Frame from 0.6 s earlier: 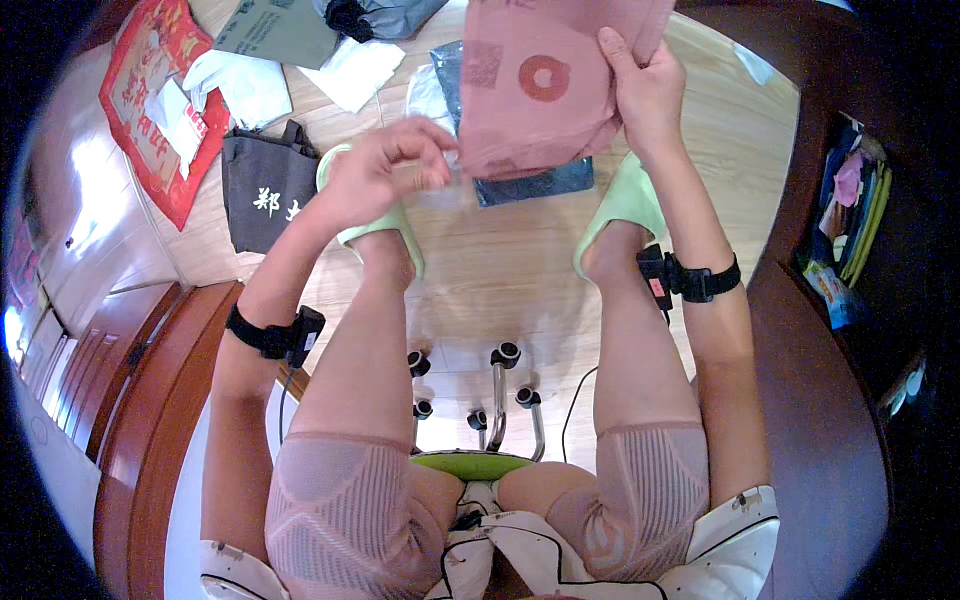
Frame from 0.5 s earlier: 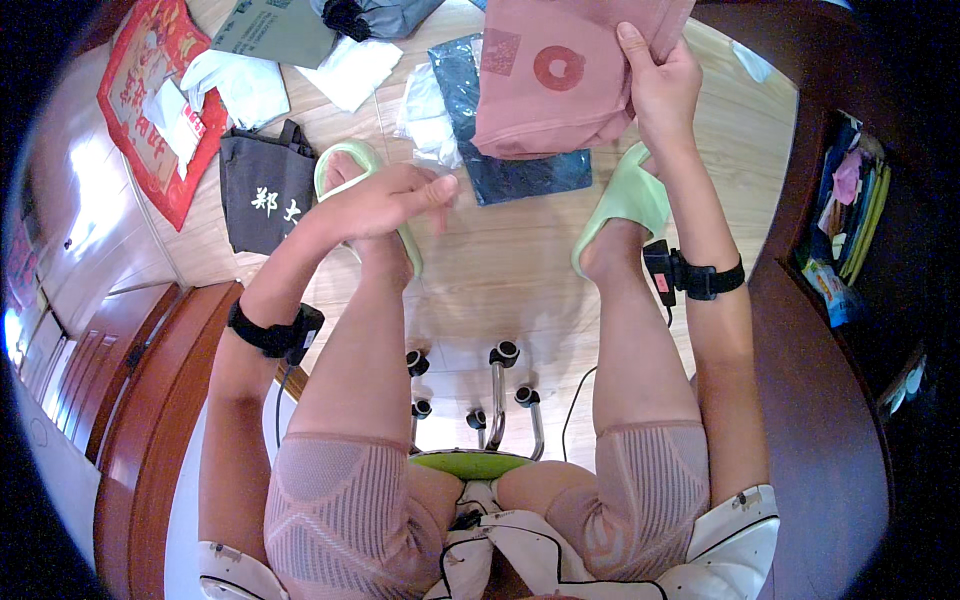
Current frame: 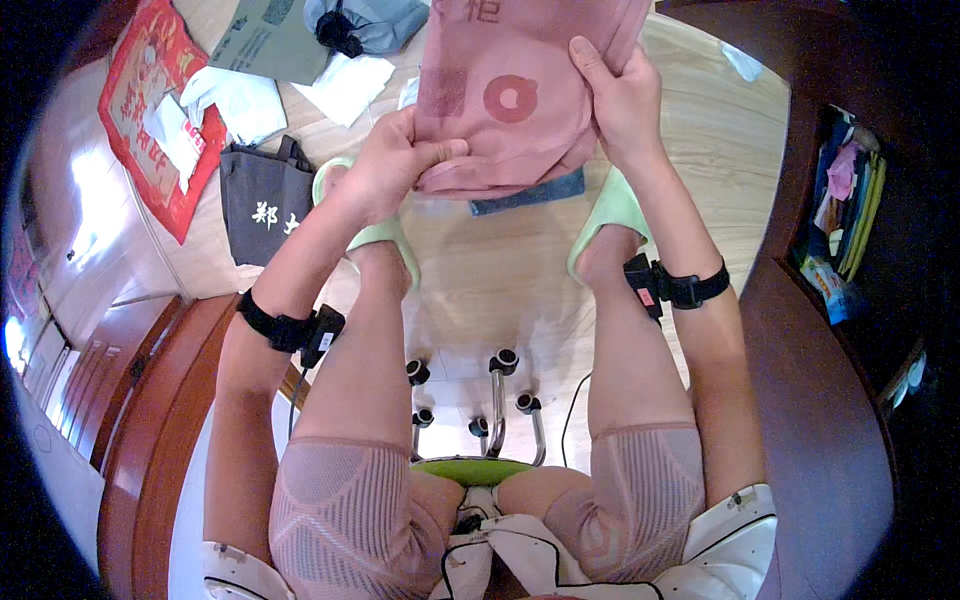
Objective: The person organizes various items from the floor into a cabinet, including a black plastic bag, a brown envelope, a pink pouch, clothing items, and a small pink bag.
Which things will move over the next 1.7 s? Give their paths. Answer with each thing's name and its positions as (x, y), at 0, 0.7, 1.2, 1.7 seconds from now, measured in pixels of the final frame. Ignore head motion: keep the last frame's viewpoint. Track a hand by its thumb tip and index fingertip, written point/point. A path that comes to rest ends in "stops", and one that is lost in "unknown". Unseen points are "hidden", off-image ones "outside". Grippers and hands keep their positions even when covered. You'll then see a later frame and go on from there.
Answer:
pink fabric pouch: (522, 78) (481, 133) (593, 104) (773, 136)
left hand: (470, 137)/(468, 125) (410, 24)/(424, 14) (556, 196)/(554, 164) (684, 127)/(674, 128)
right hand: (579, 37)/(578, 27) (540, 134)/(523, 111) (632, 131)/(619, 112) (770, 169)/(766, 156)

